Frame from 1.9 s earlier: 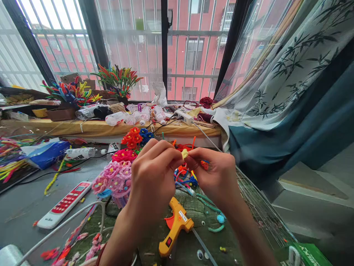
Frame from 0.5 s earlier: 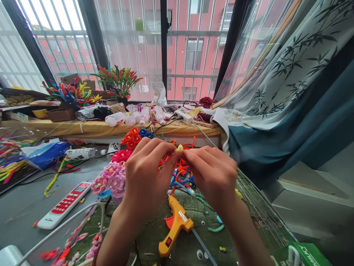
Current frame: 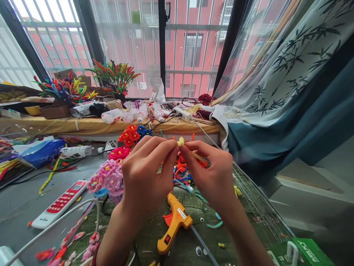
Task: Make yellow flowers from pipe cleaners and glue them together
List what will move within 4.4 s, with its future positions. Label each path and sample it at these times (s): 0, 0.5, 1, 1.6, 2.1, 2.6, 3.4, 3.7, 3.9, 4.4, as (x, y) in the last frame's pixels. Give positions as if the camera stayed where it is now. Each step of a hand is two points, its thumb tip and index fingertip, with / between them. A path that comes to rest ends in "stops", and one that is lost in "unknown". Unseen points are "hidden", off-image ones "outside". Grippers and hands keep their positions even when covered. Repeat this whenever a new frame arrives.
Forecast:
pale yellow pipe cleaner flower: (181, 142) (181, 145) (186, 154) (187, 156) (190, 160) (185, 155) (179, 147) (179, 149) (180, 149) (175, 152)
left hand: (176, 149)/(181, 153) (176, 149)/(178, 156) (181, 157)/(184, 164) (182, 161)/(184, 168) (188, 166)/(187, 172) (179, 156)/(181, 166) (176, 153)/(175, 155) (175, 154)/(176, 159) (176, 154)/(176, 161) (180, 153)/(186, 152)
right hand: (180, 150)/(177, 153) (181, 153)/(177, 158) (188, 161)/(187, 168) (195, 160)/(192, 169) (199, 162)/(189, 170) (196, 155)/(185, 162) (180, 153)/(173, 155) (186, 153)/(176, 154) (187, 153)/(177, 152) (186, 155)/(176, 156)

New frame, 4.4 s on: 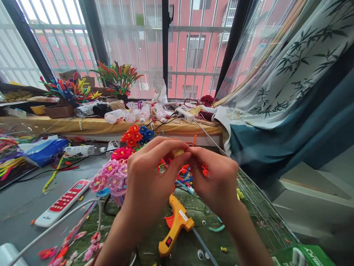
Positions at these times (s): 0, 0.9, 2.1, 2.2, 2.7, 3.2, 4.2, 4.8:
pale yellow pipe cleaner flower: (179, 153) (185, 154) (187, 151) (188, 149) (187, 149) (185, 152) (184, 151) (184, 155)
left hand: (184, 154)/(190, 153) (188, 161)/(189, 152) (187, 157)/(182, 149) (185, 155)/(182, 152) (179, 154)/(181, 153) (174, 147)/(177, 151) (177, 155)/(178, 162) (176, 156)/(179, 165)
right hand: (190, 156)/(180, 157) (184, 158)/(183, 165) (189, 155)/(188, 158) (187, 157)/(190, 158) (187, 155)/(189, 157) (187, 155)/(190, 164) (183, 164)/(188, 167) (186, 158)/(190, 169)

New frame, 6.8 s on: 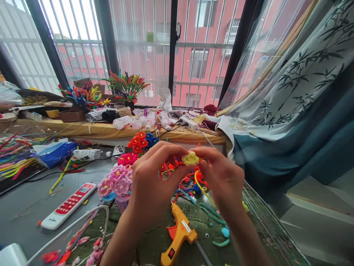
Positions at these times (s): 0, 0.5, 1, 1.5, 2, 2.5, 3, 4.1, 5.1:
pale yellow pipe cleaner flower: (190, 159) (194, 160) (194, 156) (194, 158) (198, 163) (197, 168) (195, 163) (194, 161) (190, 160)
left hand: (192, 164)/(188, 158) (193, 168)/(193, 163) (194, 163)/(194, 162) (190, 158)/(192, 161) (199, 169)/(198, 162) (199, 171)/(198, 177) (193, 170)/(195, 169) (192, 168)/(193, 166) (186, 167)/(190, 170)
right hand: (196, 163)/(193, 154) (196, 162)/(196, 156) (195, 163)/(196, 154) (197, 164)/(196, 158) (198, 165)/(204, 164) (195, 168)/(200, 175) (194, 164)/(196, 162) (191, 168)/(194, 163) (192, 162)/(193, 170)

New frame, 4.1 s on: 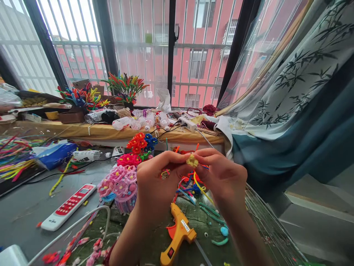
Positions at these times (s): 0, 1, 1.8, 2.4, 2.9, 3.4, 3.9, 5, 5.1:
left hand: (190, 168)/(191, 166) (184, 167)/(188, 170) (182, 169)/(187, 176) (184, 171)/(188, 177) (191, 174)/(190, 169) (192, 168)/(191, 168) (190, 168)/(190, 170) (188, 167)/(185, 172) (187, 169)/(185, 172)
right hand: (189, 168)/(192, 163) (190, 162)/(191, 170) (190, 169)/(193, 179) (192, 168)/(196, 180) (190, 166)/(194, 179) (194, 165)/(196, 176) stops

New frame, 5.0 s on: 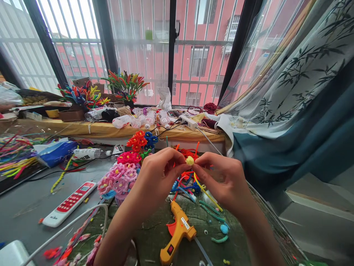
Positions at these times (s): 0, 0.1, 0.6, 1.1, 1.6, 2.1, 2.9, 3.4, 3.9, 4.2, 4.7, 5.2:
pale yellow pipe cleaner flower: (190, 161) (190, 161) (192, 160) (195, 167) (197, 169) (191, 164) (188, 160) (188, 158) stops
left hand: (188, 166)/(184, 171) (187, 167)/(185, 171) (187, 165)/(189, 168) (195, 174)/(193, 176) (195, 175)/(195, 178) (188, 168)/(187, 172) (186, 167)/(187, 171) (183, 164)/(186, 170) (182, 162)/(185, 175) (180, 162)/(185, 169) (181, 162)/(185, 166) (184, 164)/(187, 167)
right hand: (192, 167)/(193, 175) (192, 167)/(195, 175) (194, 166)/(196, 174) (196, 171)/(201, 182) (197, 174)/(202, 185) (195, 173)/(196, 180) (190, 163)/(191, 173) (189, 163)/(191, 170) (190, 163)/(188, 172) (194, 163)/(191, 170) (192, 163)/(189, 165) (191, 162)/(189, 167)

